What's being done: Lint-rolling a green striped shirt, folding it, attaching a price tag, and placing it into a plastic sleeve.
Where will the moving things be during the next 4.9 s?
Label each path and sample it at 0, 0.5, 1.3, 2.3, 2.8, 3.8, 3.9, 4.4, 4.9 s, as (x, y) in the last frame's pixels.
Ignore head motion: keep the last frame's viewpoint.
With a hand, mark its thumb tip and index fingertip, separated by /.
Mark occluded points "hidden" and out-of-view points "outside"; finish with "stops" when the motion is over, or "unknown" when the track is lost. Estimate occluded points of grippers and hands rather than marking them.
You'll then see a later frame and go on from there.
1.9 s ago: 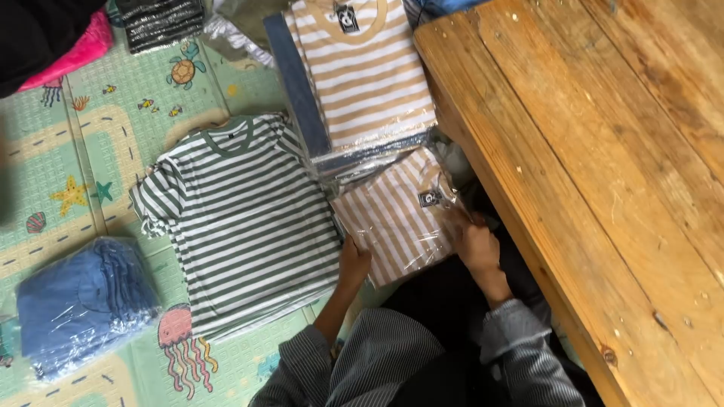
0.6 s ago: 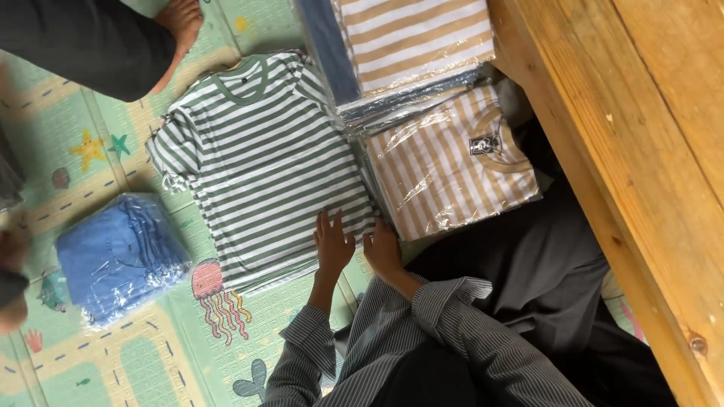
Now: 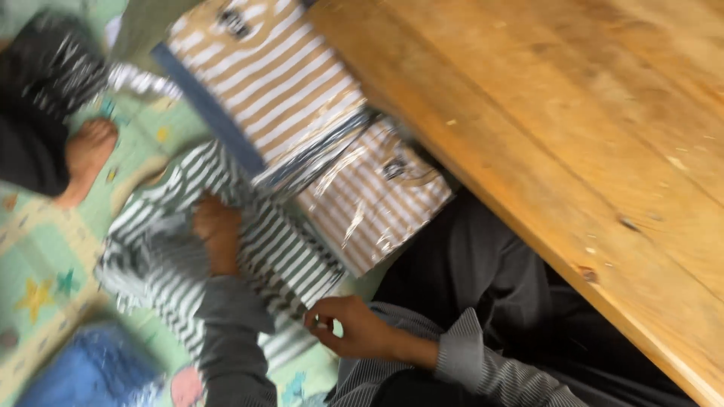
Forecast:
green and white striped shirt: (232, 254) outside outside outside outside outside outside outside outside
lint roller: hidden outside outside outside (677, 55) (723, 110) outside outside outside
right hand: (320, 332)/(310, 328) outside outside outside outside outside outside outside outside

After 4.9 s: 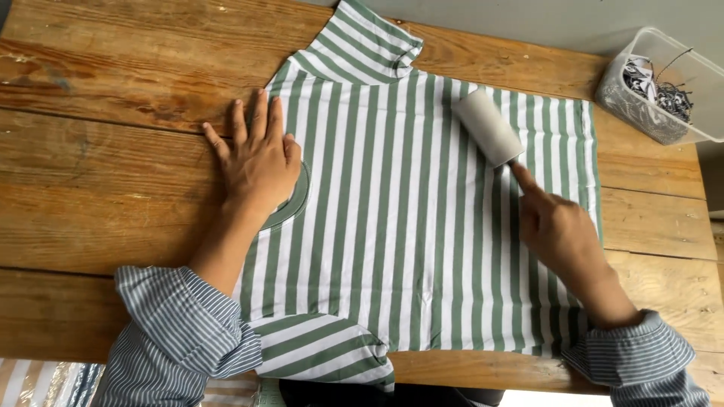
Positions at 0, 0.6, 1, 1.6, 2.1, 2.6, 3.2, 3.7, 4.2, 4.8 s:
green and white striped shirt: (413, 215) (409, 207) (412, 201) (409, 192) (406, 166) (409, 170) (406, 167) (402, 168) (408, 169) (408, 172)
lint roller: (499, 144) (495, 192) (600, 126) (544, 115) (471, 209) (625, 162) (562, 226) (522, 286) (597, 239) (441, 231)
left hand: (291, 137)/(273, 98) (292, 134)/(275, 98) (291, 133)/(275, 98) (332, 140)/(325, 109) (356, 148)/(346, 104) (355, 150)/(346, 109) (354, 152)/(344, 111) (354, 151)/(345, 109) (322, 140)/(320, 113) (308, 154)/(305, 117)
right hand: (532, 204)/(518, 165) (540, 248)/(525, 209) (625, 185)/(623, 150) (563, 169)/(567, 161) (514, 264)/(503, 226) (626, 231)/(628, 193) (576, 296)/(576, 259) (545, 357)/(545, 316) (599, 311)/(605, 274) (473, 299)/(460, 265)

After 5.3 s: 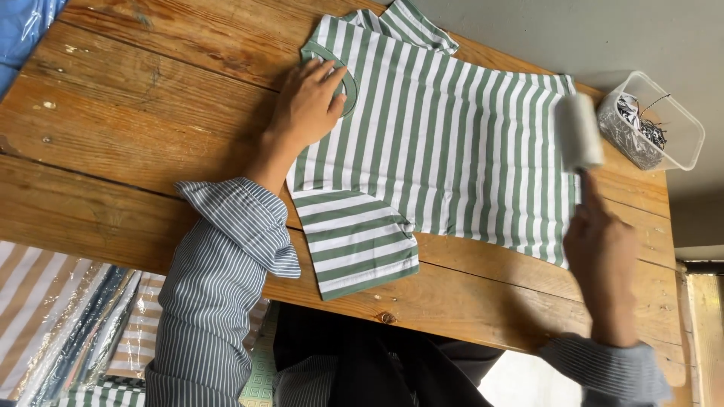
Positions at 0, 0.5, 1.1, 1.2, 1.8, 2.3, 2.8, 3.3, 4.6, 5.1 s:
green and white striped shirt: (432, 141) (437, 143) (435, 150) (435, 150) (435, 153) (442, 148) (451, 141) (468, 147) (526, 150) (499, 191)
lint roller: (583, 149) (478, 115) (372, 162) (351, 177) (380, 234) (342, 299) (550, 192) (553, 245) hidden (636, 83)
left hand: (344, 95)/(344, 68) (340, 99)/(339, 71) (331, 95)/(337, 79) (332, 97)/(336, 78) (364, 123)/(375, 100) (368, 134)/(376, 108) (371, 127)/(379, 101) (340, 264)/(370, 202) outside (442, 88)/(443, 35)
right hand: (580, 208)/(581, 174) (487, 166)/(491, 130) (411, 219)/(392, 183) (393, 234)/(370, 196) (414, 291)/(401, 253) (398, 342)/(380, 304) (555, 254)/(560, 216) (575, 282)/(582, 282) outside (615, 146)/(613, 146)

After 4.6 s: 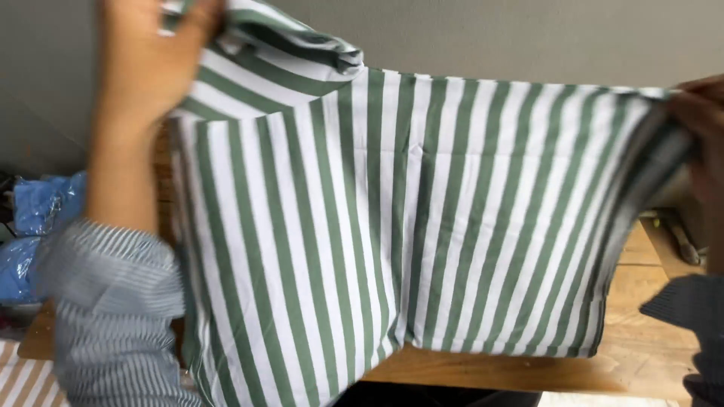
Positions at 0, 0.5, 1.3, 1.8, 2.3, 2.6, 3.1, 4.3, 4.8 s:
green and white striped shirt: (396, 220) (430, 252) (382, 268) (380, 258) (376, 260) (381, 261) (381, 265) (383, 259) (379, 255)
lint roller: hidden (535, 123) (373, 227) (333, 149) (333, 112) (307, 216) (350, 185) (461, 183) (438, 214)
left hand: (215, 4)/outside (349, 177)/(343, 136) (330, 220)/(307, 192) (303, 227)/(273, 192) (301, 231)/(266, 186) (248, 194)/(256, 173) (295, 211)/(292, 181) (305, 209)/(299, 181) (303, 206)/(297, 179)
right hand: (667, 105)/(694, 100) (538, 184)/(541, 183) (419, 254)/(405, 231) (372, 170)/(363, 158) (378, 150)/(354, 126) (359, 235)/(329, 215) (389, 227)/(371, 199) (488, 225)/(479, 197) (486, 254)/(468, 225)

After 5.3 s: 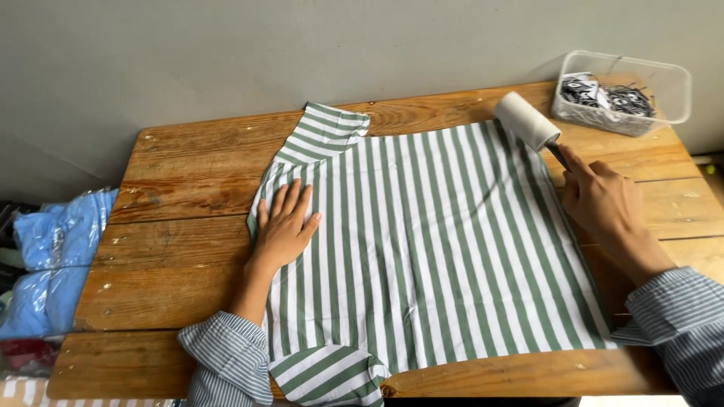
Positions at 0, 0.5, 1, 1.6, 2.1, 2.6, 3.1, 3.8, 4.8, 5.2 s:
green and white striped shirt: (409, 246) (411, 239) (401, 211) (407, 211) (405, 208) (407, 209) (410, 207) (407, 214) (387, 221) (389, 220)
lint roller: (539, 131) (488, 155) (428, 232) (527, 148) (530, 179) (476, 265) (565, 177) (572, 207) (433, 300) (589, 257)
left hand: (318, 215)/(308, 188) (322, 208)/(318, 190) (363, 216)/(352, 188) (368, 217)/(352, 187) (368, 217)/(353, 186) (367, 217)/(354, 186) (369, 213)/(355, 183) (318, 222)/(320, 198) (300, 214)/(299, 188) (300, 212)/(295, 185)
right hand: (573, 177)/(573, 144) (521, 196)/(525, 189) (489, 261)/(464, 237) (561, 199)/(545, 166) (572, 220)/(559, 188) (545, 294)/(516, 261) (607, 224)/(596, 190) (619, 278)/(607, 232) (477, 374)/(459, 328) (610, 327)/(613, 288)

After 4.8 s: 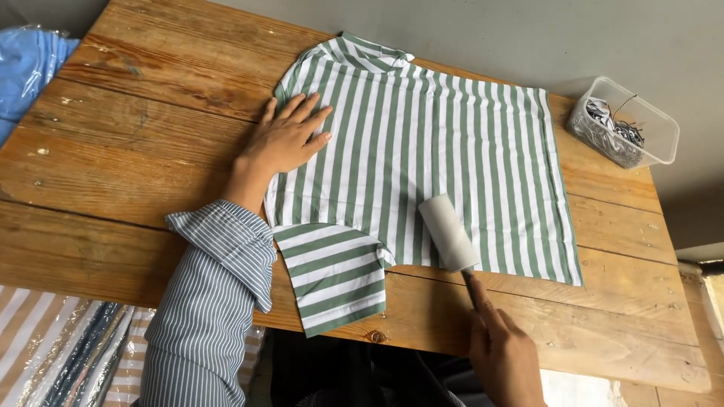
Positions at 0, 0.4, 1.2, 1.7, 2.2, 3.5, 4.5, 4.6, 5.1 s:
green and white striped shirt: (413, 170) (414, 169) (417, 171) (428, 176) (425, 182) (437, 189) (449, 190) (451, 196) (452, 167)
lint roller: (455, 249) (591, 243) (303, 242) (367, 184) (407, 188) (523, 82) stops
left hand: (329, 132)/(327, 108) (330, 130)/(323, 103) (307, 124)/(313, 103) (288, 118)/(306, 95) (334, 127)/(332, 93) (360, 147)/(352, 118) (342, 282)/(337, 279) (340, 277)/(337, 279) (353, 165)/(359, 131)
right hand: (483, 321)/(477, 277) (591, 300)/(598, 271) (364, 296)/(333, 251) (406, 236)/(382, 201) (439, 240)/(424, 202) (548, 113)/(548, 95) (559, 323)/(552, 305) (565, 322)/(557, 309) (561, 226)/(544, 219)

